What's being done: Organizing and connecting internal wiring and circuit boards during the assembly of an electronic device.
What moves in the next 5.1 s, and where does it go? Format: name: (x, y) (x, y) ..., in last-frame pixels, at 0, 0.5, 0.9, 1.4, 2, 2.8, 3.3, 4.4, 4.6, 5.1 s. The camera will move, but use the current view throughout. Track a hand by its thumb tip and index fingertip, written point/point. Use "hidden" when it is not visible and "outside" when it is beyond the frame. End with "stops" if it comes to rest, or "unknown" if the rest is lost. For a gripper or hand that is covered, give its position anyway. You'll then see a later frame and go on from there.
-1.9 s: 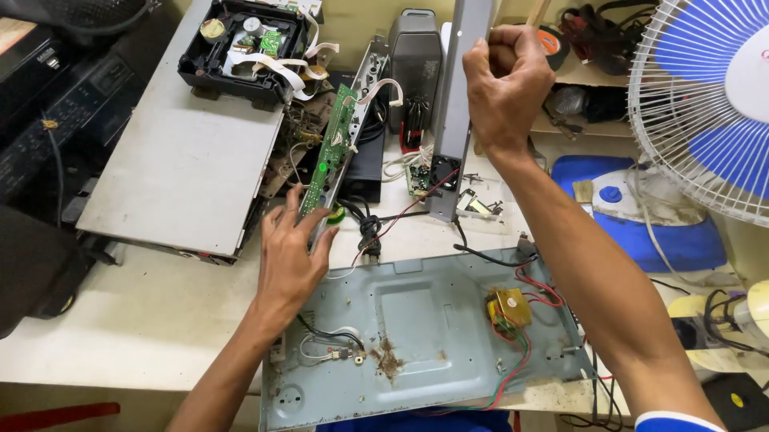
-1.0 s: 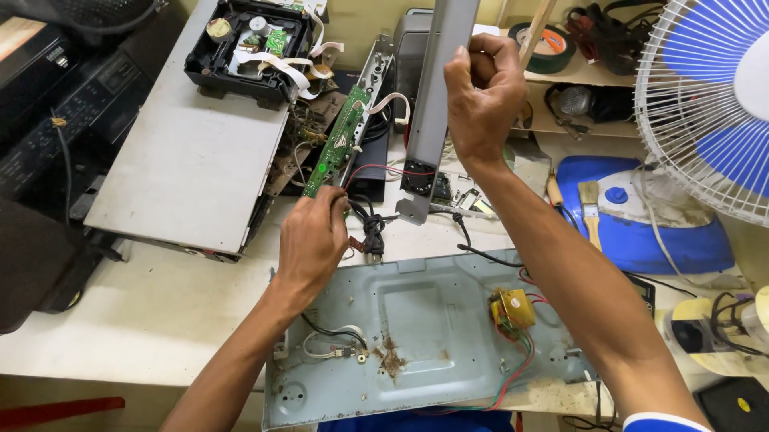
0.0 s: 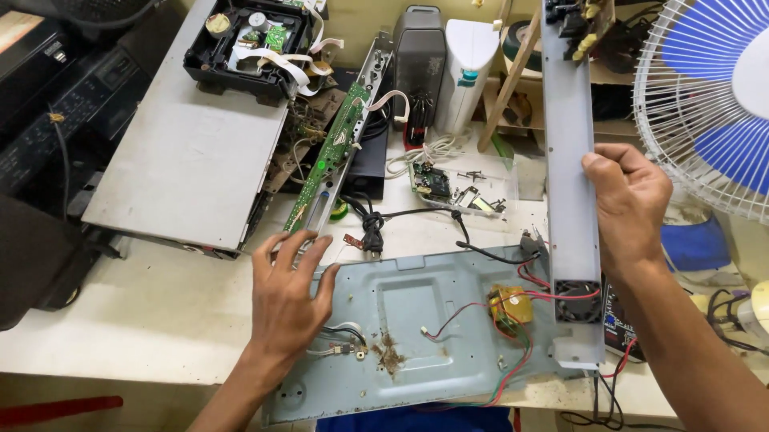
long grey metal panel with small fan and brown circuit board: (571, 168) (567, 204) (582, 216) (469, 223) (359, 217) (309, 280) (306, 284) (323, 277) (327, 262) (326, 248)
bundled black power cord: (371, 224) (371, 224) (374, 221) (390, 213) (390, 213) (440, 211) (421, 226) (404, 243) (402, 236) (405, 213)
left hand: (335, 266)/(328, 238) (375, 262)/(376, 238) (379, 262)/(384, 234) (470, 197)/(474, 186) (361, 229)/(378, 246) (310, 320)/(307, 326) (311, 314)/(308, 321) (335, 288)/(332, 307) (331, 278)/(331, 299) (324, 261)/(336, 279)
right hand: (590, 156)/(585, 156) (584, 193)/(579, 190) (599, 203)/(590, 195) (484, 222)/(479, 211) (499, 188)/(493, 180) (484, 232)/(479, 227) (593, 280)/(581, 266) (452, 217)/(438, 221) (437, 217)/(425, 215) (430, 206)/(432, 208)

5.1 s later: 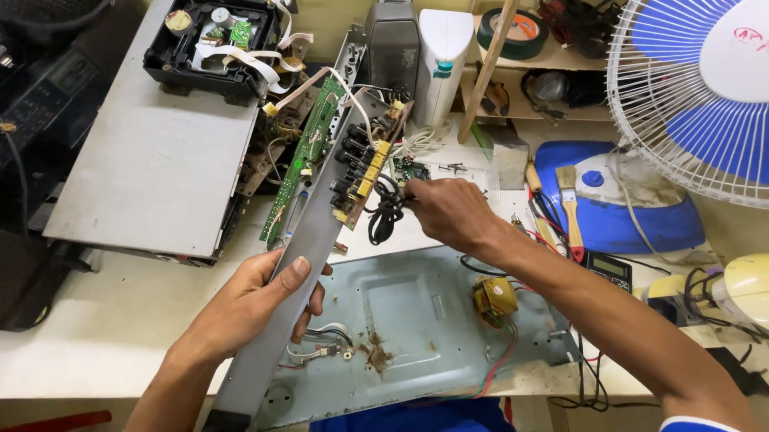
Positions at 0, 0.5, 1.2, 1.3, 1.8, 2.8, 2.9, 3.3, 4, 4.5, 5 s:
long grey metal panel with small fan and brown circuit board: (309, 246) (317, 244) (335, 244) (334, 243) (331, 240) (346, 232) (353, 227) (362, 217) (301, 206) (371, 214) (398, 230)
bundled black power cord: (388, 206) (671, 179) (609, 240) (612, 239) (602, 277) (592, 254) (589, 260) (589, 266) (601, 274) stops
left hand: (307, 260)/(321, 278) (315, 258)/(323, 286) (337, 252)/(345, 281) (335, 250)/(344, 279) (330, 250)/(346, 269) (338, 205)/(358, 244) (347, 199)/(371, 239) (365, 181)/(376, 228) (298, 163)/(329, 226) (377, 178)/(394, 214) (430, 197)/(430, 230)
right hand: (414, 198)/(416, 200) (695, 193)/(680, 213) (652, 252)/(623, 213) (648, 254)/(619, 215) (590, 223)/(586, 193) (571, 254)/(574, 232) (572, 263)/(580, 245) (559, 256)/(567, 228) (545, 253)/(554, 218) (512, 247)/(512, 223) (511, 225)/(515, 194)

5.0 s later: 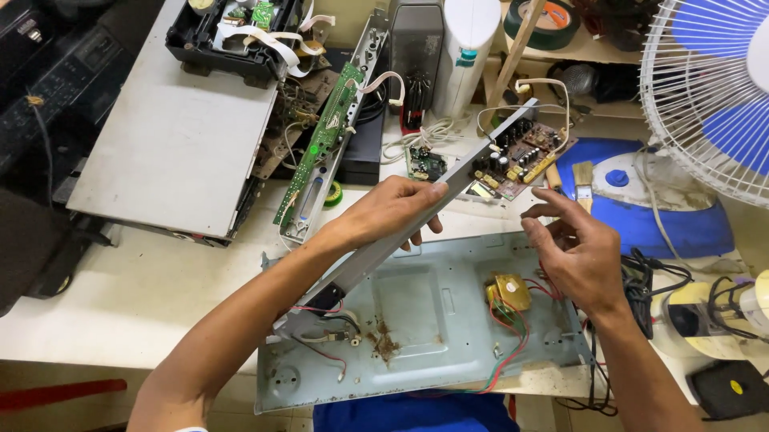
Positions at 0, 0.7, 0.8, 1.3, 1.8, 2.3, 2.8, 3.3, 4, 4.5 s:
long grey metal panel with small fan and brown circuit board: (415, 218) (446, 239) (451, 236) (469, 233) (463, 229) (459, 232) (454, 229) (450, 224) (464, 212) (462, 206)
left hand: (450, 186)/(447, 220) (471, 241)/(466, 242) (473, 239)/(468, 240) (447, 239)/(458, 230) (392, 275)/(405, 260) (383, 270)/(395, 248) (357, 239)/(368, 224) (330, 237)/(337, 213) (283, 283)/(253, 240) (280, 273)/(274, 244)
right hand: (531, 219)/(538, 188) (494, 221)/(475, 205) (498, 219)/(479, 203) (526, 209)/(504, 194) (523, 211)/(506, 193) (517, 215)/(508, 206) (514, 211)/(505, 208) (522, 208)/(513, 204) (545, 201)/(536, 189) (544, 200)/(538, 186)

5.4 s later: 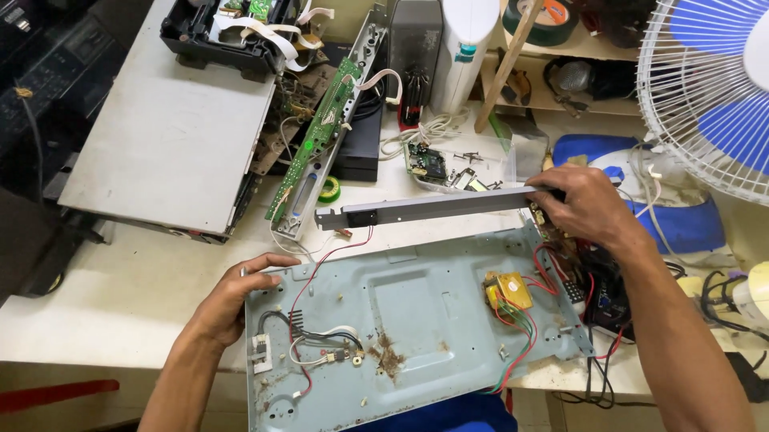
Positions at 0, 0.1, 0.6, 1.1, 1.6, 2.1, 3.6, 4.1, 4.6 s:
long grey metal panel with small fan and brown circuit board: (457, 204) (457, 203) (489, 134) (526, 81) (531, 101) (522, 112) (555, 118) (525, 144) (513, 154)
left hand: (281, 281)/(295, 264) (281, 280)/(297, 263) (280, 283)/(302, 266) (277, 285)/(305, 272) (291, 293)/(300, 280) (289, 292)/(304, 289) (351, 287)/(330, 258) (398, 285)/(387, 249) (410, 282)/(403, 258)
right hand: (534, 196)/(526, 184) (531, 196)/(526, 182) (552, 161)/(550, 152) (560, 129)/(555, 126) (563, 148)/(558, 147) (560, 150)/(556, 147) (596, 170)/(587, 174) (582, 176)/(582, 164) (576, 168)/(569, 162)

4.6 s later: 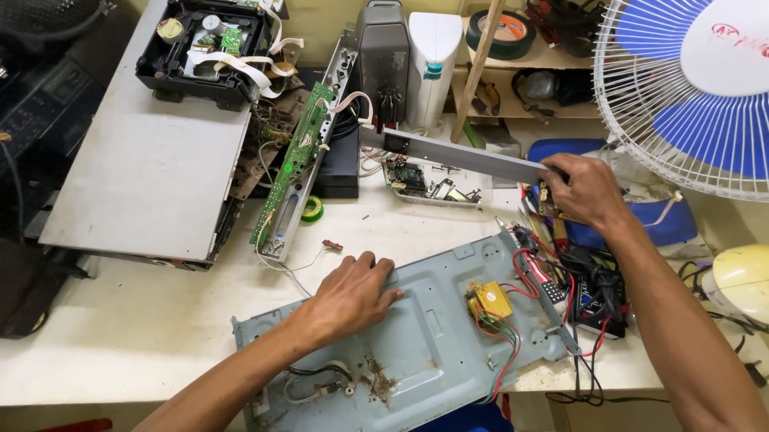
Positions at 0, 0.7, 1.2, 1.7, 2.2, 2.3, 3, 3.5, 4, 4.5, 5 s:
bundled black power cord: (594, 266) (594, 266) (594, 266) (580, 281) (587, 281) (585, 277) (573, 283) (564, 278) (551, 262) (520, 255) (505, 232)
blue-grey metal chassis tray with yellow transformer: (402, 338) (403, 337) (401, 338) (399, 340) (396, 345) (390, 346) (371, 343) (368, 341) (368, 340) (359, 337) (355, 322)
left hand: (393, 294)/(386, 271) (406, 272)/(396, 272) (404, 269)/(390, 281) (407, 267)/(394, 285) (402, 272)/(392, 291) (398, 272)/(388, 292) (362, 269)/(356, 295) (363, 268)/(352, 292) (363, 267)/(351, 293) (344, 267)/(335, 293) (328, 259)/(330, 288)
right hand: (548, 172)/(541, 167) (540, 185)/(532, 169) (529, 205)/(527, 157) (551, 277)/(548, 263) (555, 263)/(557, 258) (561, 258)/(560, 255) (527, 233)/(523, 225) (584, 298)/(562, 254) (573, 258)/(587, 223) (556, 257)/(565, 243) (540, 246)/(520, 242)

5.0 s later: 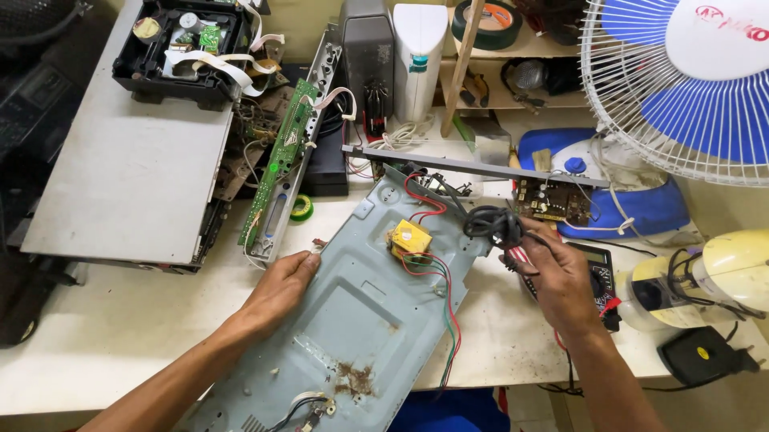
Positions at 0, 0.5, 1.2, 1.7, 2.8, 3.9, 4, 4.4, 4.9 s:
bundled black power cord: (495, 224) (436, 286) (301, 312) (324, 329) stops
blue-grey metal chassis tray with yellow transformer: (348, 320) (346, 320) (343, 323) (339, 323) (336, 341) (337, 322) (339, 320) (350, 308) (383, 266)
left hand: (319, 258)/(322, 287) (313, 256)/(322, 279) (312, 260)/(322, 282) (312, 260)/(326, 266) (314, 266)/(312, 290) (300, 253)/(318, 268) (301, 249)/(318, 267) (311, 228)/(329, 239) (325, 199)/(337, 204)
right hand: (531, 238)/(511, 234) (489, 281)/(490, 271) (350, 372)/(342, 340) (436, 362)/(448, 327) (487, 304)/(505, 276) (470, 419)/(464, 420) (483, 391)/(476, 388) (444, 361)/(432, 322) (462, 279)/(453, 255)

